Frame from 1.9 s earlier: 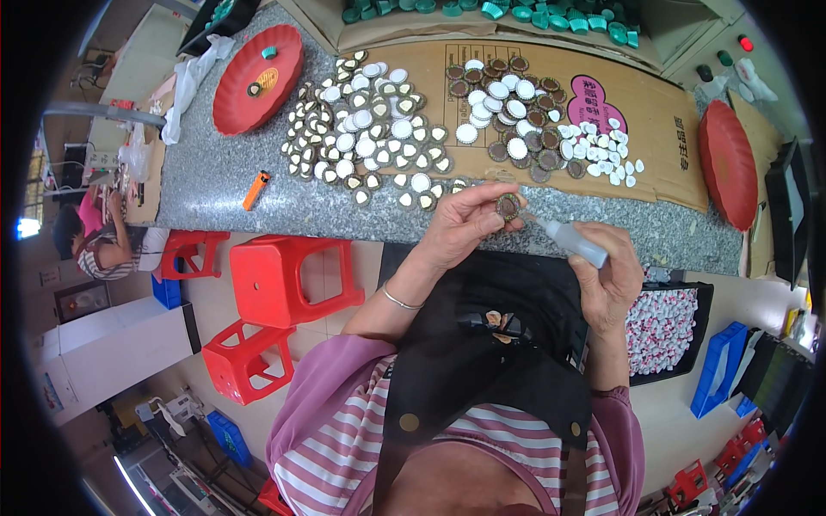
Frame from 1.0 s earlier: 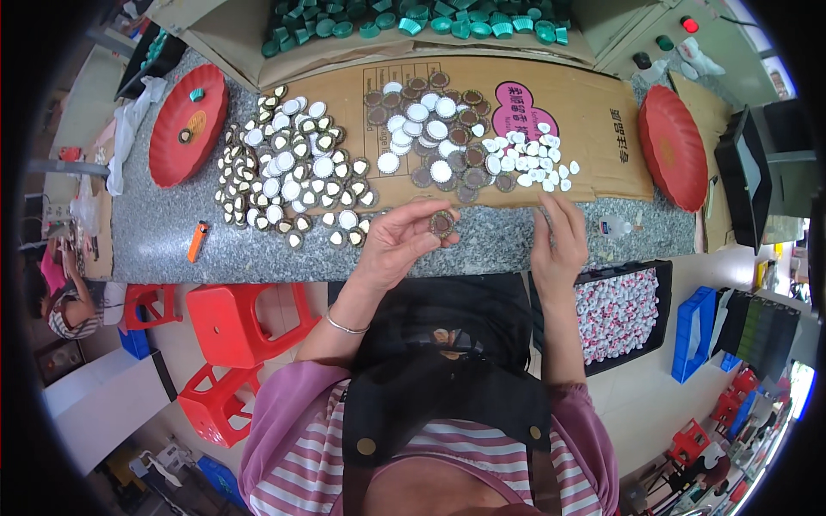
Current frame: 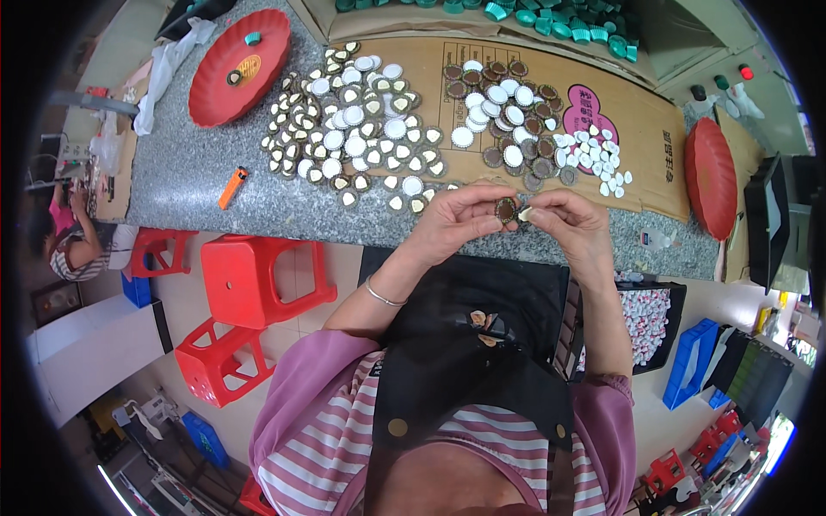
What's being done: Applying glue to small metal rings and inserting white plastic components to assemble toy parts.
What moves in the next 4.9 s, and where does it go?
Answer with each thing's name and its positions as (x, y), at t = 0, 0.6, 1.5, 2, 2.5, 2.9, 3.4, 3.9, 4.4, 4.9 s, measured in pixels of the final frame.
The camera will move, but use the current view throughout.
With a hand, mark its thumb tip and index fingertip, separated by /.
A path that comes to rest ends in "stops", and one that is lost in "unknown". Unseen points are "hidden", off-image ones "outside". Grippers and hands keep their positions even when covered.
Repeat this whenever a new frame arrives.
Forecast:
small white plastic insert: (524, 214) (514, 212) stops
right hand: (537, 212)/(533, 199) (523, 212)/(517, 203) (518, 215)/(515, 207) (515, 217)/(517, 209) (518, 216)/(527, 208) (515, 221)/(522, 204) stops

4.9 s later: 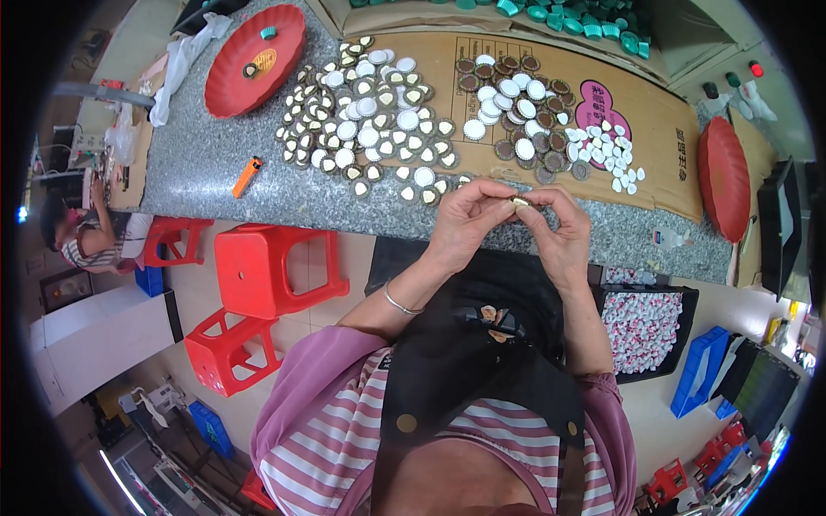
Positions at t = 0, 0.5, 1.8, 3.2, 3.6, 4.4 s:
round bronze metal ring: (520, 201) (519, 205) (506, 199) (503, 196) (504, 198) (501, 192)
small white plastic insert: (520, 203) hidden (506, 200) (503, 197) (504, 201) (502, 193)
left hand: (508, 205)/(512, 193) (512, 210)/(519, 201) (500, 210)/(504, 191) (493, 205)/(499, 189) (493, 205)/(501, 190) (497, 202)/(494, 186)
right hand: (524, 208)/(527, 199) (522, 212)/(525, 206) (515, 204)/(513, 195) (509, 205)/(513, 192) (512, 206)/(512, 195) (516, 198)/(516, 186)

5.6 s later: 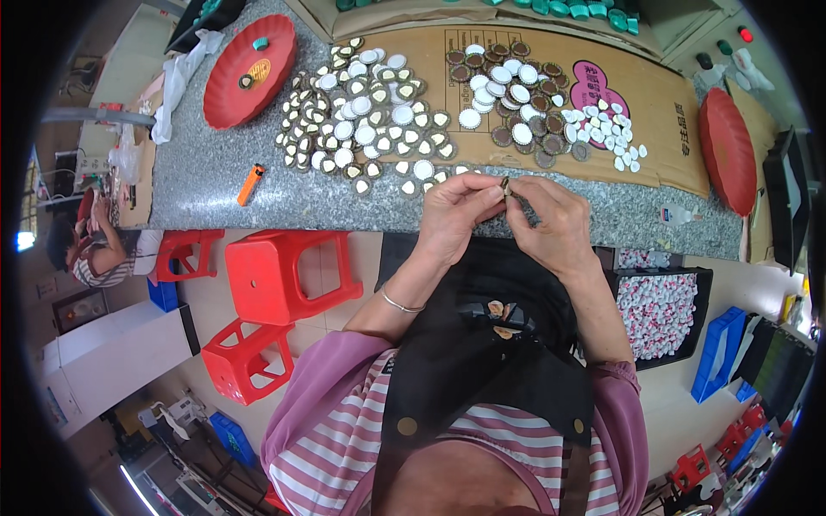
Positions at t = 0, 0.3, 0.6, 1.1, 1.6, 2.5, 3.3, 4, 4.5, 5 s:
round bronze metal ring: (505, 186) (503, 189) (504, 188) (496, 176) (499, 178) (494, 185) (504, 189) (513, 182) (506, 180) (473, 174)
small white plastic insert: hidden hidden hidden (496, 180) (499, 178) (494, 187) (502, 190) (516, 182) (507, 180) (473, 174)
left hand: (495, 192)/(499, 182) (496, 199)/(499, 188) (495, 200)/(497, 187) (486, 186)/(488, 173) (490, 181)/(490, 165) (491, 189)/(494, 174) (494, 190)/(502, 175) (496, 195)/(503, 174) (495, 194)/(497, 178) (471, 172)/(476, 171)
right hand: (519, 197)/(520, 187) (515, 202)/(515, 189) (514, 201)/(516, 187) (519, 201)/(509, 181) (504, 196)/(511, 174) (507, 197)/(505, 181) (506, 197)/(510, 185) (526, 187)/(512, 179) (516, 189)/(501, 182) (557, 223)/(558, 213)

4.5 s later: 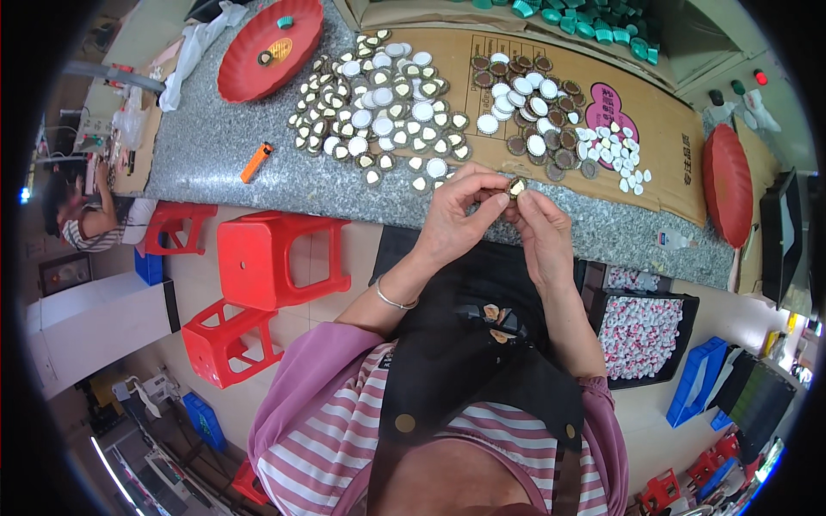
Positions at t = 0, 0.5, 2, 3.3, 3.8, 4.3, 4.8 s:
translucent glue bottle: (674, 240) (674, 240) (600, 205) (605, 214) (608, 227) (594, 225) (594, 223)
round bronze metal ring: (516, 187) (486, 177) hidden hidden hidden hidden hidden
small white plastic insert: (518, 187) (486, 177) hidden hidden hidden hidden hidden
round bronze metal ring: (515, 146) (515, 146) (515, 146) (515, 175) (519, 178) (525, 184) (526, 188)
left hand: (505, 199)/(508, 184) (484, 176)/(489, 174) (434, 127)/(455, 112) (508, 188)/(518, 155) (509, 185)/(524, 159) (514, 192)/(529, 165) (516, 195)/(531, 168)
right hand: (525, 197)/(511, 189) (560, 234)/(562, 225) (578, 199)/(583, 185) (588, 223)/(603, 183) (588, 238)/(611, 217) (572, 235)/(594, 211) (571, 234)/(593, 210)

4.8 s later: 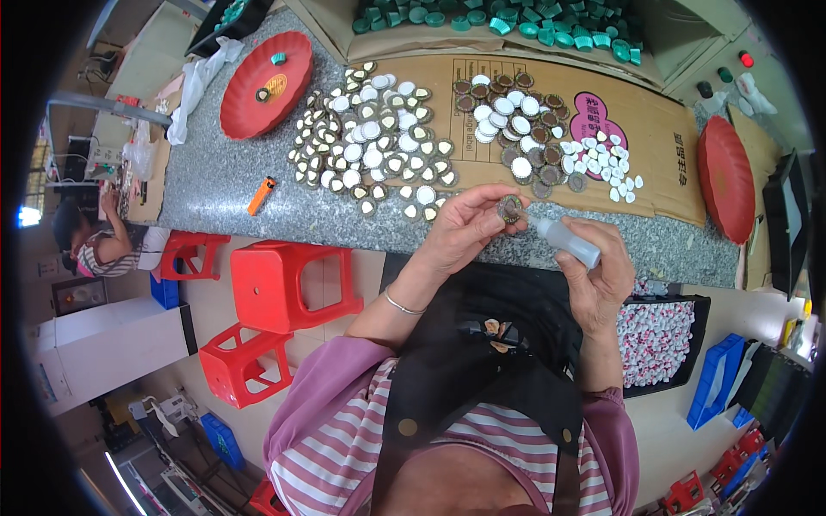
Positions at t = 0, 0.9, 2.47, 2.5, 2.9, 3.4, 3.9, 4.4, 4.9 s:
translucent glue bottle: (568, 241) (570, 243) (575, 245) (584, 246) (670, 248) (659, 267) (656, 251) stops
round bronze metal ring: (510, 209) (506, 206) (509, 208) (509, 206) (499, 193) (508, 196) (499, 202) (494, 210) (500, 202)
small white plastic insert: (614, 195) (614, 195) (614, 195) (614, 195) (614, 195) (614, 195) (614, 195) (601, 204) (532, 215)
left hand: (499, 217)/(514, 189) (495, 215)/(509, 187) (498, 214)/(515, 190) (498, 213)/(515, 189) (486, 202)/(500, 175) (492, 206)/(508, 179) (483, 211)/(502, 184) (483, 218)/(501, 190) (490, 213)/(506, 186)
right hand: (553, 251)/(573, 226) (555, 252)/(573, 226) (569, 254)/(586, 233) (574, 253)/(592, 234) (660, 240)/(670, 232) (645, 250)/(673, 254) (639, 251)/(672, 252) (608, 215)/(606, 194) (543, 221)/(542, 208)

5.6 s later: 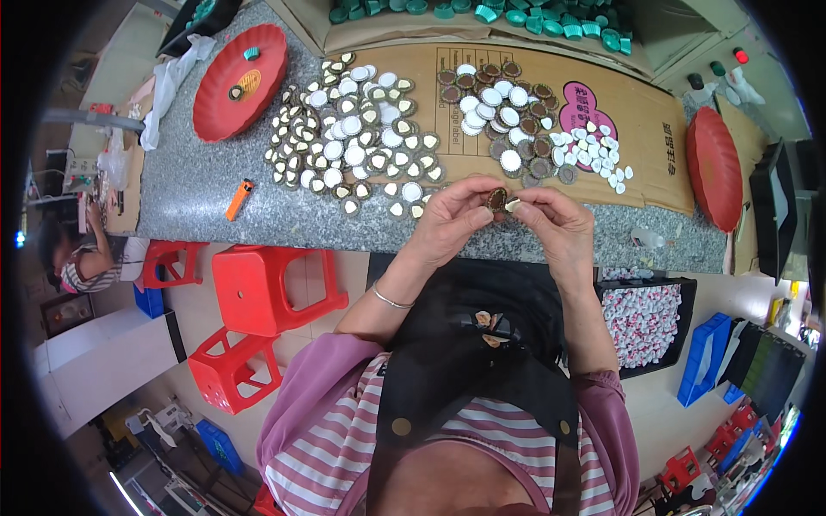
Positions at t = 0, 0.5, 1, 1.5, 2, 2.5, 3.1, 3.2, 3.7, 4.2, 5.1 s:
round bronze metal ring: (497, 200) (501, 204) (499, 202) (505, 211) (508, 209) (498, 203) (502, 205) (505, 204) (515, 208) (502, 205) (504, 207)
left hand: (490, 217)/(500, 186) (496, 219)/(504, 188) (490, 213)/(501, 184) (499, 224)/(508, 192) (502, 226)/(513, 199) (490, 206)/(495, 194) (490, 205)/(496, 195) (492, 206)/(500, 194) (501, 217)/(509, 201) (494, 212)/(500, 198) (491, 216)/(501, 201)
right hand: (520, 209)/(515, 196) (514, 209)/(509, 201) (527, 208)/(526, 198) (517, 212)/(514, 205) stops

